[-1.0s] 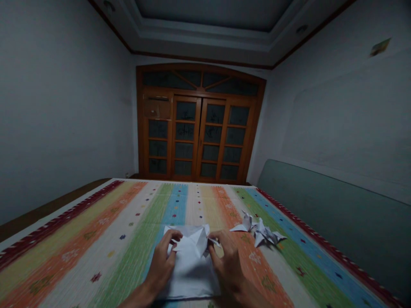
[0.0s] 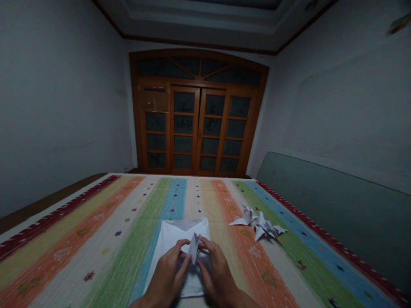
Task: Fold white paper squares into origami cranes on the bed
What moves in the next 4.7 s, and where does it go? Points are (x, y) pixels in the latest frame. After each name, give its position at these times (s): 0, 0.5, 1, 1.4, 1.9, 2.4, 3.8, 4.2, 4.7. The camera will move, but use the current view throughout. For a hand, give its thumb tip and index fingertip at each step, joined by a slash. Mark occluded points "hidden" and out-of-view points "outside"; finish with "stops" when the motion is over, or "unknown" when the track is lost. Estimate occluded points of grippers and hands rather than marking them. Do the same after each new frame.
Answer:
white origami crane paper: (194, 249) (190, 259) (186, 254) (189, 252) (190, 251) (193, 252) (190, 257) stops
left hand: (190, 256)/(193, 245) (191, 246)/(189, 246) (190, 246)/(188, 240) (190, 248)/(185, 241) (198, 258)/(195, 252) (195, 248)/(196, 252) (192, 252)/(187, 243) (192, 251)/(183, 241) (196, 255)/(190, 253)
right hand: (202, 260)/(199, 240) (205, 268)/(196, 259) (196, 281)/(182, 271) (196, 256)/(196, 258) (195, 258)/(196, 260) (197, 256)/(198, 254) (193, 264)/(199, 239) (188, 272)/(193, 249) (192, 256)/(196, 258)

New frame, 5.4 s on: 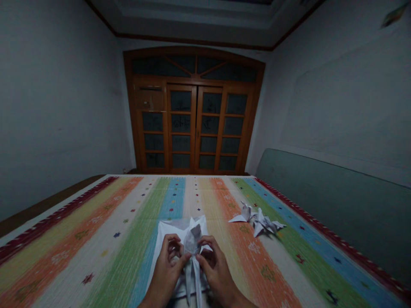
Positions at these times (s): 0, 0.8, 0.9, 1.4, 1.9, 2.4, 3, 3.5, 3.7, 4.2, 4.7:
white origami crane paper: (192, 253) (191, 260) (192, 260) (188, 260) (193, 268) (191, 264) (193, 264) (192, 261) (190, 267) (186, 267) (184, 266)
left hand: (189, 251)/(179, 243) (191, 256)/(186, 260) (189, 257)/(186, 259) (186, 253)/(179, 244) (188, 263)/(189, 263) (190, 263)/(187, 245) (193, 262)/(193, 254) (191, 260)/(187, 254) (191, 260)/(187, 247) (191, 259)/(189, 242) (169, 243)/(183, 234)
right hand: (194, 255)/(197, 250) (193, 258)/(202, 258) (195, 260)/(203, 258) (195, 261)/(199, 245) (201, 260)/(197, 260) (198, 260)/(194, 249) (200, 260)/(199, 258) (199, 257)/(202, 255) (202, 258)/(203, 251) (203, 258)/(195, 229) (203, 264)/(196, 228)

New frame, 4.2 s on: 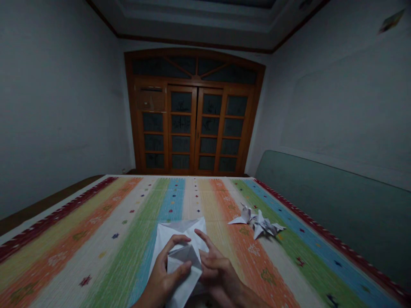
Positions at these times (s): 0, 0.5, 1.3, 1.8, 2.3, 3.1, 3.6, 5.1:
white origami crane paper: (185, 269) (185, 269) (184, 266) (183, 267) (190, 261) (186, 259) (168, 243) (168, 243)
left hand: (191, 262)/(188, 244) (169, 245)/(182, 236) (177, 236)/(173, 230) (173, 229)/(176, 231) (191, 271)/(195, 246) (188, 274)/(192, 243) (184, 271)/(187, 240) (172, 250)/(176, 242)
right hand: (202, 261)/(194, 231) (203, 267)/(195, 230) (205, 267)/(196, 229) (197, 248)/(200, 225) (207, 247)/(201, 232) (188, 280)/(184, 248) (199, 258)/(199, 235) (235, 225)/(227, 224)

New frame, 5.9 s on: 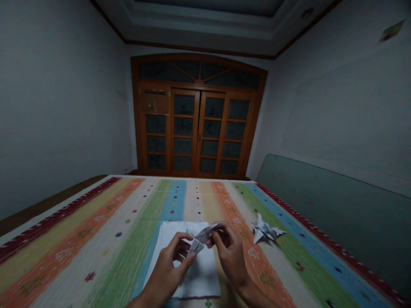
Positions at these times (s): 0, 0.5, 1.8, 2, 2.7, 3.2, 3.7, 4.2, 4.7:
white origami crane paper: (202, 237) (189, 248) (192, 248) (190, 248) (193, 253) (192, 258) (193, 260) stops
left hand: (196, 252)/(193, 242) (187, 247)/(192, 250) (192, 254)/(191, 245) (195, 256)/(193, 248) (193, 252)/(196, 251) (195, 252)/(191, 255) (191, 249)/(186, 251) (195, 255)/(187, 263) (189, 254)/(192, 254)
right hand: (211, 230)/(210, 234) (196, 269)/(184, 272) (191, 258)/(199, 242) (194, 259)/(199, 243) (191, 261)/(194, 241) (195, 260)/(195, 256) (197, 257)/(202, 259) (198, 254)/(205, 256) (198, 250)/(196, 255)

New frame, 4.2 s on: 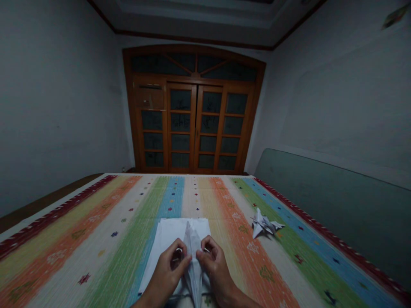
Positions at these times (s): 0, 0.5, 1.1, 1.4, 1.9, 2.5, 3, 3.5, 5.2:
white origami crane paper: (193, 258) (192, 260) (187, 261) (187, 261) (189, 264) (193, 270) (195, 270) (193, 273) (195, 237)
left hand: (193, 253)/(185, 261) (188, 252)/(190, 251) (182, 251)/(180, 249) (181, 250)/(181, 245) (182, 255)/(182, 267) (185, 255)/(189, 254) (189, 254)/(190, 249) (183, 257)/(195, 257) (177, 239)/(181, 232)
right hand: (196, 251)/(203, 253) (197, 247)/(195, 253) (193, 258)/(198, 255) (195, 257)/(198, 254) (197, 255)/(196, 250) (197, 254)/(195, 249) (196, 258)/(196, 255) (198, 260)/(200, 260) (211, 229)/(209, 228)

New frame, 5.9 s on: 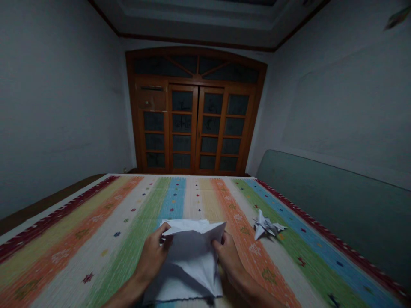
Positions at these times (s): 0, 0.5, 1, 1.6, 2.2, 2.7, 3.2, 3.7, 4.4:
white origami crane paper: (191, 250) (193, 245) (189, 254) (192, 259) (193, 262) (191, 269) stops
white origami crane: (261, 220) (261, 220) (261, 220) (261, 220) (261, 220) (261, 220) (251, 218) (241, 216) (197, 248)
right hand: (208, 238)/(206, 235) (213, 231)/(217, 222) (213, 241)/(209, 234) (206, 250)/(199, 250) (196, 263)/(194, 239) (219, 236)/(214, 230) unknown

